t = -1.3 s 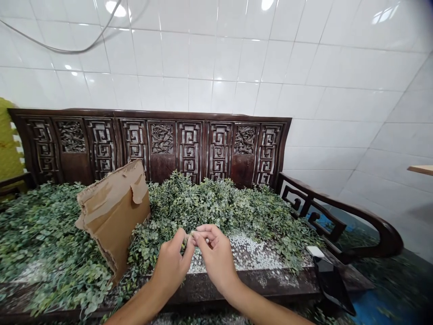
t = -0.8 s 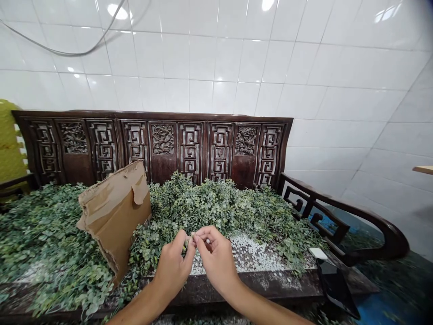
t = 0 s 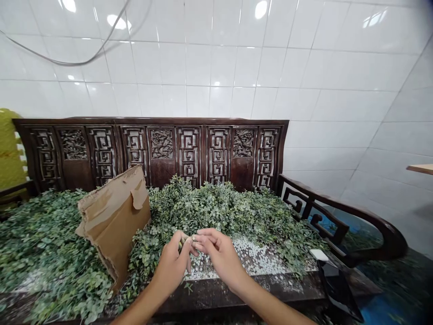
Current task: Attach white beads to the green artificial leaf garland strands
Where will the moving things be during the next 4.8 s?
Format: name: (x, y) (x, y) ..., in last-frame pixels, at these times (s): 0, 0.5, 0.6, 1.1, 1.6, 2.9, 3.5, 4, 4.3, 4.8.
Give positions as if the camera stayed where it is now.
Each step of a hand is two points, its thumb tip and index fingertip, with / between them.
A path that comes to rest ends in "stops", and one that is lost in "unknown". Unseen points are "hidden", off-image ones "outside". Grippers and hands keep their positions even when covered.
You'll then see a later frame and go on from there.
green artificial leaf sprig: (187, 253) (183, 251) (182, 251) (182, 247) (179, 244) stops
left hand: (193, 237)/(190, 247) (176, 224)/(180, 229) (175, 225)/(178, 232) (190, 242)/(186, 242) (191, 241)/(188, 238) (193, 240)/(187, 243) (192, 241)/(187, 244) (185, 229)/(182, 237) (190, 234)/(180, 239) (192, 244)/(188, 244)
right hand: (200, 236)/(196, 234) (201, 234)/(204, 243) (201, 233)/(206, 247) (195, 244)/(190, 247) (196, 242)/(196, 246) (195, 242)/(193, 247) (195, 243)/(192, 248) (204, 270)/(203, 270) (204, 272)/(199, 272) (197, 254)/(194, 255)

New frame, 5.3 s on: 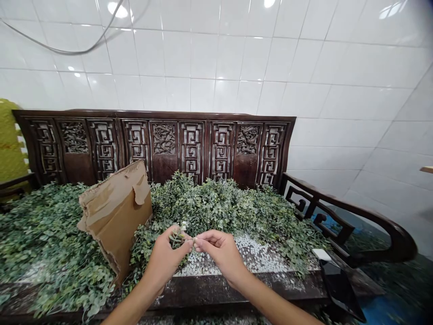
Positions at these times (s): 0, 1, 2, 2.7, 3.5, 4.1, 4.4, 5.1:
green artificial leaf sprig: (179, 238) (179, 239) (181, 239) (181, 241) (178, 242) (179, 243) (180, 243) (193, 261)
left hand: (194, 238)/(188, 242) (192, 239)/(188, 240) (195, 238)/(189, 240) (194, 239)/(187, 241) (197, 241)/(189, 243) (199, 243)/(189, 246) (197, 243)/(188, 245) (196, 265)/(190, 266)
right hand: (196, 240)/(195, 240) (197, 241)/(196, 242) (199, 238)/(197, 241) (201, 241)/(197, 244) (199, 244)/(196, 246) (199, 246)/(197, 250) (200, 246)/(196, 241) (199, 264)/(199, 255)

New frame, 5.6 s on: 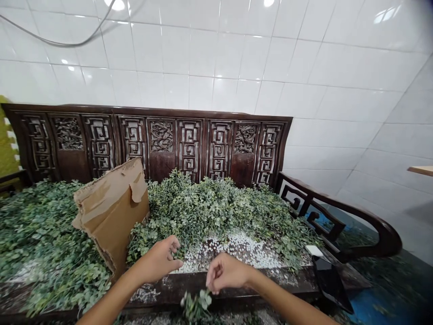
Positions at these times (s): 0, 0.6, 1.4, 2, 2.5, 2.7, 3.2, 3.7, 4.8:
green artificial leaf sprig: hidden hidden hidden (202, 237) (202, 235) (196, 238) (190, 241) (189, 241) (197, 262)
left hand: (181, 263)/(178, 253) (176, 258)/(174, 255) (178, 258)/(175, 258) (180, 261)/(176, 262) (183, 259)/(180, 255) (190, 244)/(186, 235) (189, 232)/(189, 231) (184, 225)/(185, 229) (197, 243)/(200, 240)
right hand: (210, 295)/(207, 289) (204, 250)/(188, 240) (208, 249)/(200, 246) (210, 241)/(206, 242) (209, 226)/(211, 235) (206, 231)/(205, 241) (199, 242)/(198, 247) (198, 243)/(199, 250) (197, 244)/(191, 243)

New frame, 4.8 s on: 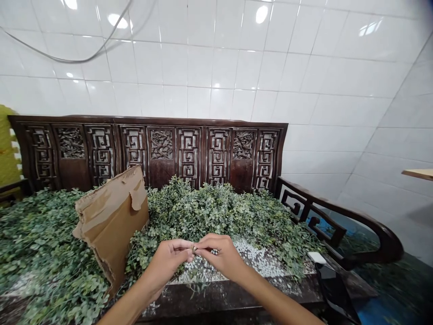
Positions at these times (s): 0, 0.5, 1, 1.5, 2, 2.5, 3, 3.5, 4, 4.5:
green artificial leaf sprig: (197, 271) (193, 272) (183, 271) (186, 263) (182, 272) (181, 274) (182, 275) (181, 277) (183, 271) (189, 273)
left hand: (196, 250)/(199, 247) (196, 246)/(195, 250) (196, 245)/(194, 251) (196, 250)/(194, 251) (193, 248)/(191, 256) (191, 250)/(189, 256) (191, 251)/(190, 255) (191, 252)/(189, 257) (196, 248)/(195, 250) (193, 255)/(188, 264)
right hand: (196, 252)/(190, 251) (197, 249)/(194, 250) (195, 247)/(196, 245) (195, 246)/(193, 244) (192, 246)/(193, 247) (192, 246)/(192, 247) (192, 248)/(192, 249) (193, 251)/(189, 254) (196, 245)/(193, 248) (204, 235)/(205, 239)

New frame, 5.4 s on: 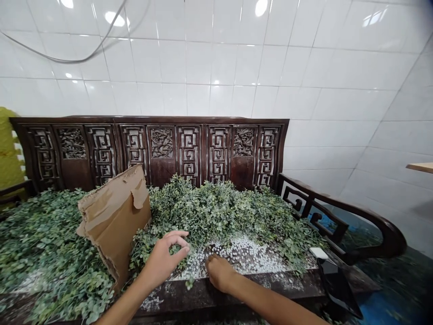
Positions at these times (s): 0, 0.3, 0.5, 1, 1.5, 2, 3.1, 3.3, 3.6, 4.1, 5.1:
green artificial leaf sprig: (187, 274) (188, 284) (182, 289) (180, 296) (179, 297) (180, 298) (181, 300) (180, 296) (190, 252) (177, 267) (188, 257)
left hand: (188, 246)/(187, 253) (190, 247)/(188, 254) (190, 248)/(191, 255) (191, 251)/(191, 261) (188, 254)/(188, 262) (188, 256)/(189, 264) (190, 254)/(187, 265) (192, 254)/(190, 253) (183, 252)/(182, 249) (176, 248)/(187, 240) (189, 238)/(191, 245)
right hand: (212, 274)/(206, 270) (210, 265)/(204, 264) (201, 243)/(199, 246) (194, 243)/(194, 248) (191, 249)/(190, 249) (193, 247)/(193, 252) (192, 253)/(190, 257) (193, 247)/(194, 250) (199, 237)/(199, 244) (207, 278)/(201, 279) (194, 240)/(195, 239)

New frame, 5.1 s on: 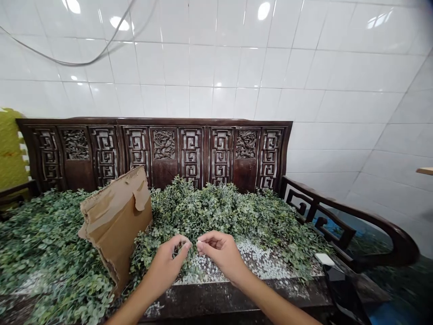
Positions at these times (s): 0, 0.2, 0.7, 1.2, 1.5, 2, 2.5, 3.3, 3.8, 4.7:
left hand: (191, 242)/(193, 249) (193, 244)/(197, 248) (194, 246)/(193, 245) (195, 245)/(194, 256) (194, 245)/(193, 256) (192, 247)/(190, 257) stops
right hand: (197, 244)/(197, 243) (197, 244)/(197, 244) (196, 243)/(196, 242) (197, 245)/(196, 245) (197, 245)/(195, 245) (195, 246)/(192, 246) (196, 247)/(192, 246) (195, 248)/(194, 249) (196, 248)/(196, 251) (214, 235)/(209, 233)

